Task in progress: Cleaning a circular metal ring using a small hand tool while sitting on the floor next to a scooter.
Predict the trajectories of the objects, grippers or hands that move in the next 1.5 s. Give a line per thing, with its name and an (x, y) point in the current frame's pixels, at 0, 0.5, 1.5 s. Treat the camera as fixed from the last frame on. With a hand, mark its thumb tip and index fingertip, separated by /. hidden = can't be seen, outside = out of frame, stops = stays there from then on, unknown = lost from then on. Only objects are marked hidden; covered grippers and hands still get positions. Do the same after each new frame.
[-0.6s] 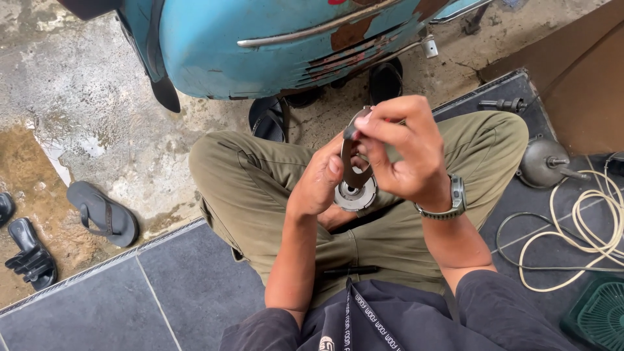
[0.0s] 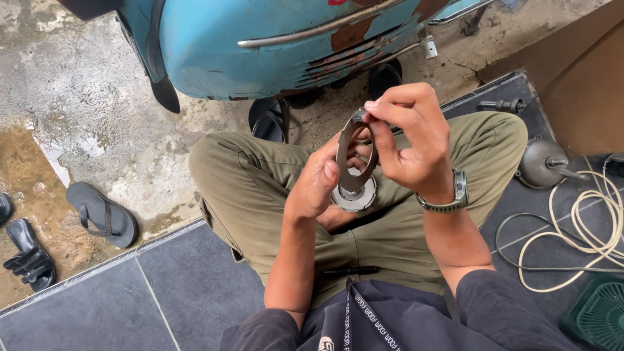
left hand: (330, 168)/(367, 132) (328, 165)/(367, 122) (322, 156)/(360, 116)

